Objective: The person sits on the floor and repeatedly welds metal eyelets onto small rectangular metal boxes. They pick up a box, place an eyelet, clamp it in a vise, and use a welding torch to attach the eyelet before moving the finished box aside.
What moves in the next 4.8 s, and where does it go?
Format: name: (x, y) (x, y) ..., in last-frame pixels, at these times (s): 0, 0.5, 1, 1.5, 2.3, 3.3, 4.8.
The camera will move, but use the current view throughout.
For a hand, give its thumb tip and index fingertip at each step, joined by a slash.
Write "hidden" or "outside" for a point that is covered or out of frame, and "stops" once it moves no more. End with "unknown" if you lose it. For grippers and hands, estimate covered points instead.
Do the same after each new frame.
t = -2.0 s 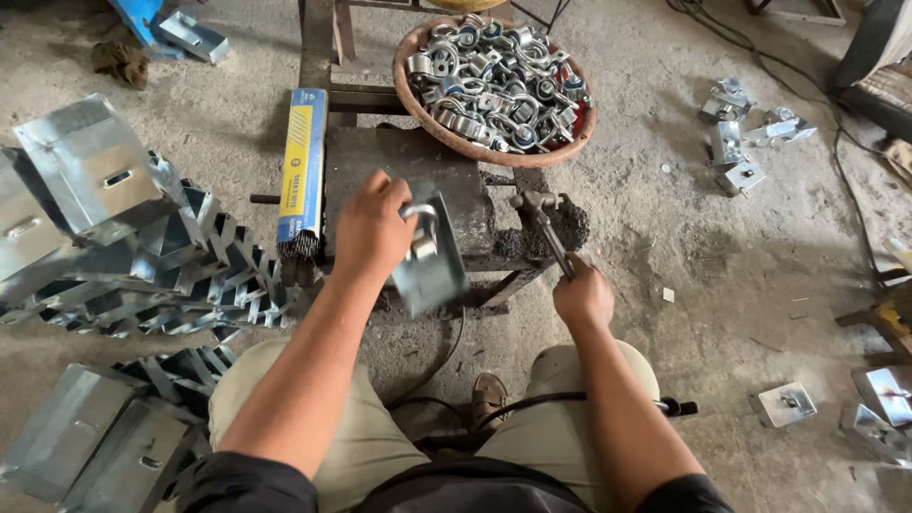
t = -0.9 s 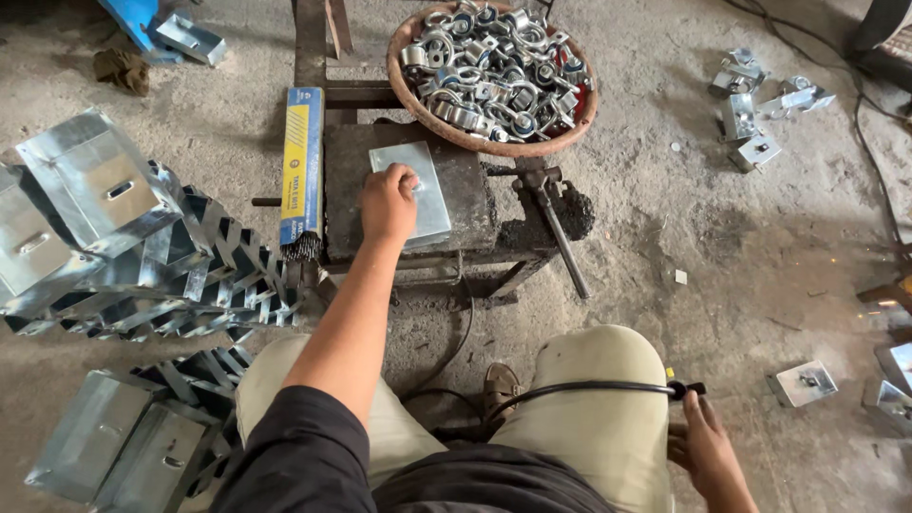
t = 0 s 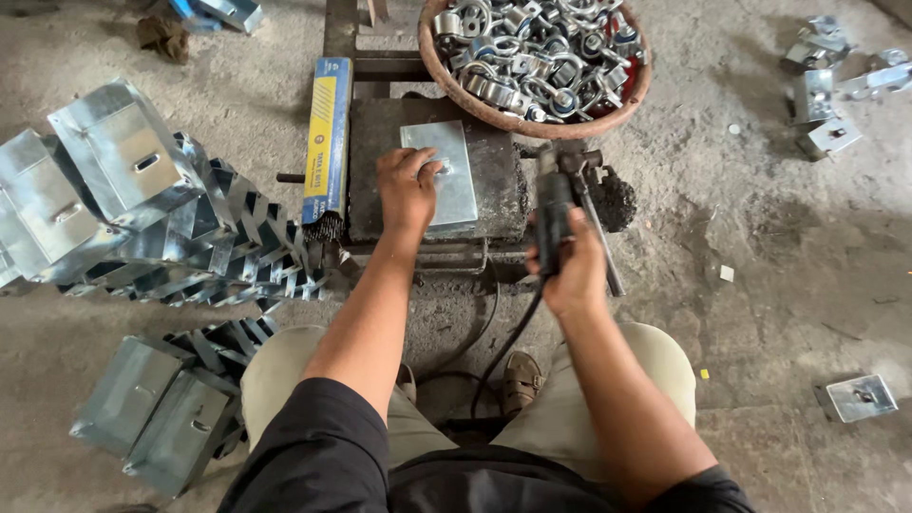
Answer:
rectangular galvanized metal box: (439, 174) (439, 174) (439, 174) (439, 174) (439, 174) (439, 174) (421, 177)
black welding electrode holder with cable: (551, 214) (505, 202) (501, 204) (500, 205) (496, 206) (509, 197) (574, 208)
shiny metal eyelet with ring: (442, 167) (442, 167) (442, 167) (442, 167) hidden hidden (422, 205)
left hand: (432, 165)/(434, 157) (425, 155)/(431, 150) (436, 155)/(426, 153) (436, 155)/(427, 154) (431, 159)/(426, 155) (431, 155)/(420, 148) (380, 240)/(459, 231)
right hand: (581, 216)/(564, 206) (494, 231)/(515, 203) (485, 233)/(511, 206) (478, 236)/(506, 206) (477, 236)/(501, 204) (489, 230)/(525, 195) (572, 203)/(569, 190)

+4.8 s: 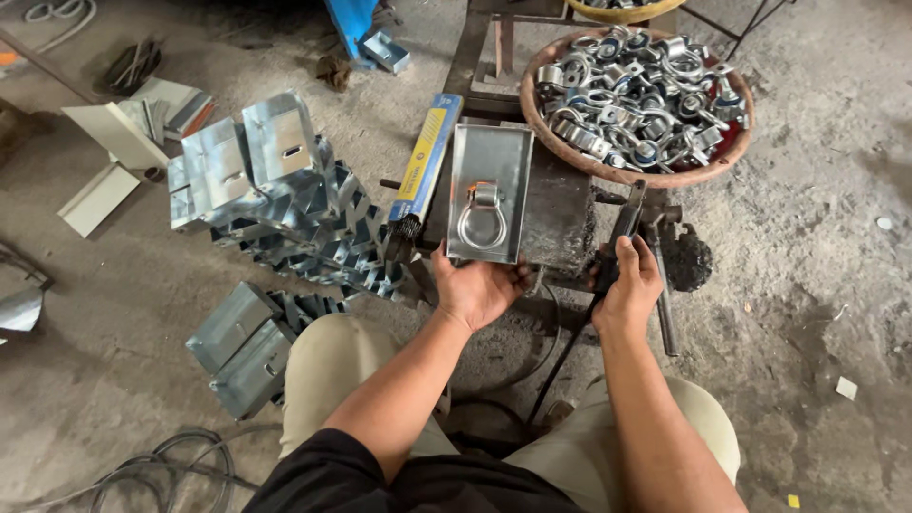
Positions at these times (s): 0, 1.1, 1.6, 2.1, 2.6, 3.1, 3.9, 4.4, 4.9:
rectangular galvanized metal box: (489, 194) (512, 220) stops
black welding electrode holder with cable: (620, 242) (559, 222) (558, 231) (559, 237) (561, 235) (557, 220) (351, 198) (352, 205) (361, 205)
shiny metal eyelet with ring: (483, 217) hidden hidden hidden hidden (515, 220) stops
left hand: (440, 239)/(511, 246) (463, 255)/(466, 190) (463, 257)/(467, 189) (463, 257)/(466, 188) (465, 258)/(468, 186) (521, 339)/(517, 317) (513, 371)/(532, 345) stops
right hand: (624, 241)/(628, 231) (539, 271)/(567, 245) (540, 274)/(564, 249) (543, 275)/(561, 252) (538, 274)/(560, 251) (582, 271)/(589, 248) (476, 274)/(485, 248) (479, 276)/(490, 250) (482, 276)/(495, 250)

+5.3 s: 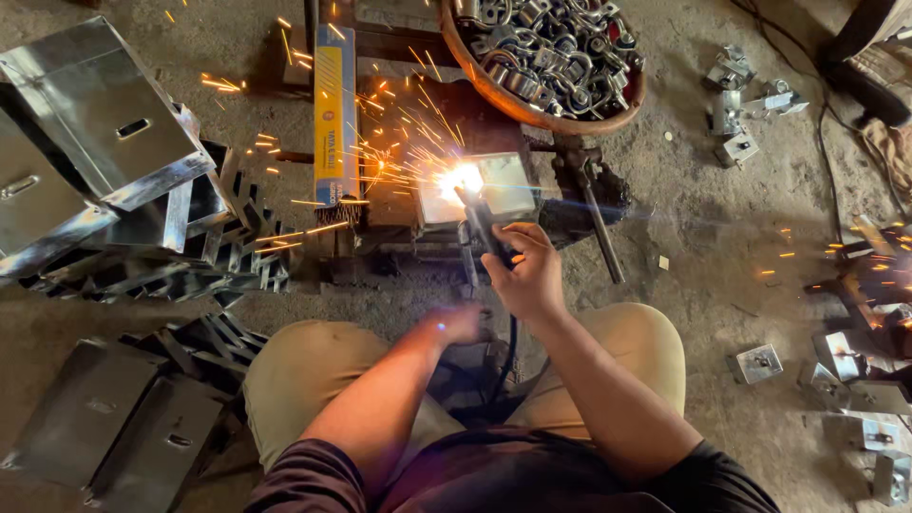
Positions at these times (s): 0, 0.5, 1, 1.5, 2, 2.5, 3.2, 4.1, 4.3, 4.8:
rectangular galvanized metal box: (475, 188) (475, 188) (475, 188) (496, 229) outside hidden hidden hidden hidden hidden
rectangular galvanized metal box: (157, 445) (157, 445) (157, 445) hidden hidden hidden (165, 462) (478, 246) (472, 242) (466, 230)
black welding electrode holder with cable: (480, 232) (489, 251) (720, 342) (686, 398) (695, 390) stops
shiny metal eyelet with ring: (473, 185) (473, 185) (469, 186) (724, 315) outside hidden hidden hidden hidden hidden
short thin metal rod: hidden hidden hidden hidden hidden hidden (539, 286) (566, 240) (547, 236) hidden
left hand: (499, 339)/(495, 307) (496, 329)/(493, 309) (434, 239)/(419, 145) (538, 288)/(557, 219) outside unknown
right hand: (488, 259)/(496, 229) (514, 285)/(520, 246) (766, 336)/(725, 328) (731, 399)/(708, 421) (761, 450)/(745, 465) (782, 347)/(763, 363) (563, 263)/(565, 276) (565, 225)/(567, 246) (556, 236)/(553, 243) (522, 258)/(527, 235)

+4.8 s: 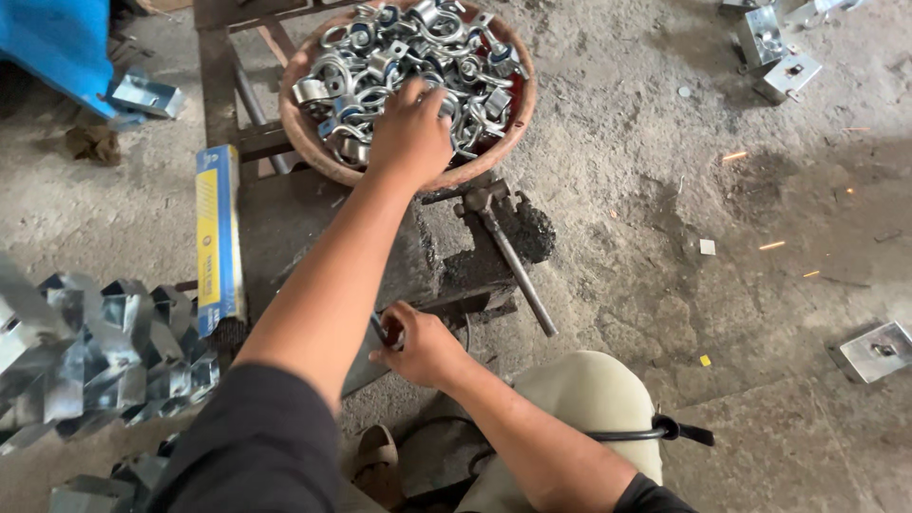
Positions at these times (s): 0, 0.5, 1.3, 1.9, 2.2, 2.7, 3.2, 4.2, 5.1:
rectangular galvanized metal box: (356, 349) (356, 349) (356, 349) (356, 349) (356, 349) (356, 349) (356, 349) (356, 349) (341, 335)
metal-handled hammer: (513, 261) (513, 261) (513, 261) (513, 261) (513, 261) (513, 261) (513, 261) (513, 261) (495, 246)
shiny metal eyelet with ring: hidden (402, 94) (323, 351) (339, 361) (342, 361) (366, 403) (380, 398) (405, 383) (328, 317)
left hand: (445, 121)/(438, 93) (429, 100)/(410, 94) (285, 351)/(314, 346) (291, 342)/(321, 350) (287, 352)/(313, 334) (319, 461)/(322, 394) (341, 386)/(355, 391) (376, 345)/(387, 364) (311, 290)/(317, 286)
right hand: (375, 357)/(387, 325) (422, 269)/(442, 237) (345, 395)/(356, 384) (368, 388)/(366, 410) (386, 373)/(383, 410) (427, 381)/(431, 433) (415, 432)/(403, 399) (411, 429)/(395, 417) (510, 299)/(518, 266)

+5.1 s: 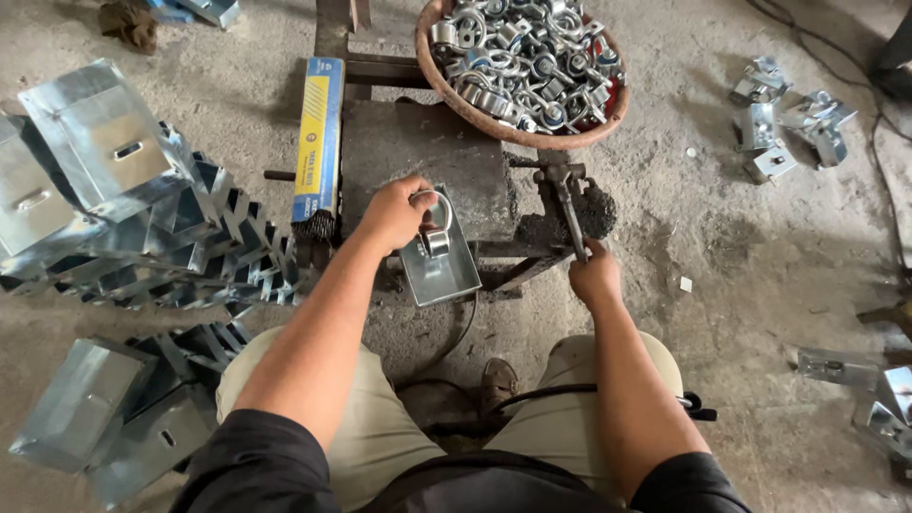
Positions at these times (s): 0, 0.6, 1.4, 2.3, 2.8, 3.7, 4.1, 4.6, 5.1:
rectangular galvanized metal box: (436, 249) (438, 246) (438, 249) (433, 261) (432, 178) stops
metal-handled hammer: (570, 214) (677, 183) (839, 276) (554, 220) (555, 213) (570, 224) stops
black welding electrode holder with cable: (700, 410) (700, 410) (700, 410) (700, 410) (700, 410) (695, 404) (734, 311) (524, 214) (494, 211)
shiny metal eyelet with ring: (435, 228) (433, 222) (432, 234) (435, 240) (437, 175) stops
left hand: (434, 197)/(435, 198) (431, 193)/(426, 187) (431, 202)/(422, 181) (429, 205)/(417, 202) (442, 241)/(430, 223) (427, 175)/(428, 168) (424, 169)/(430, 163) stops
right hand: (575, 260)/(585, 235) (683, 269)/(657, 256) (724, 323)/(709, 314) (572, 276)/(580, 257) (567, 259)/(574, 235) (698, 406)/(684, 405) (719, 320)/(737, 303) (525, 230)/(528, 215) (471, 244)/(500, 216)

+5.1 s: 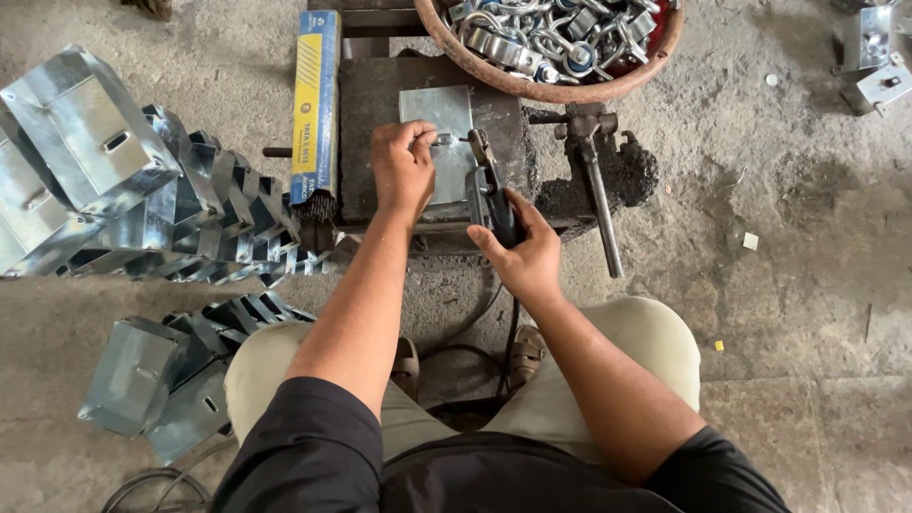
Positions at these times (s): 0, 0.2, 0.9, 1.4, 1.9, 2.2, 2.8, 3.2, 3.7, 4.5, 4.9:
black welding electrode holder with cable: (493, 192) (490, 192) (485, 192) (484, 195) (483, 199) (497, 183) (487, 195) (490, 194) (529, 187) (588, 215) (622, 223)
left hand: (428, 135)/(429, 131) (430, 134)/(430, 130) (428, 133)/(429, 130) (419, 142)/(429, 131) (422, 137)/(427, 127) (428, 134)/(431, 133) (428, 137)/(428, 134) (427, 138)/(427, 130) (391, 116)/(389, 111) (302, 212)/(289, 217) (291, 213)/(286, 210)
right hand: (471, 229)/(508, 192) (468, 230)/(504, 193) (461, 231)/(498, 192) (461, 232)/(494, 189) (460, 234)/(492, 192) (476, 223)/(511, 188) (467, 228)/(498, 192) (466, 228)/(494, 192) (526, 205)/(533, 179) (573, 244)/(605, 216) (593, 241)/(609, 230)

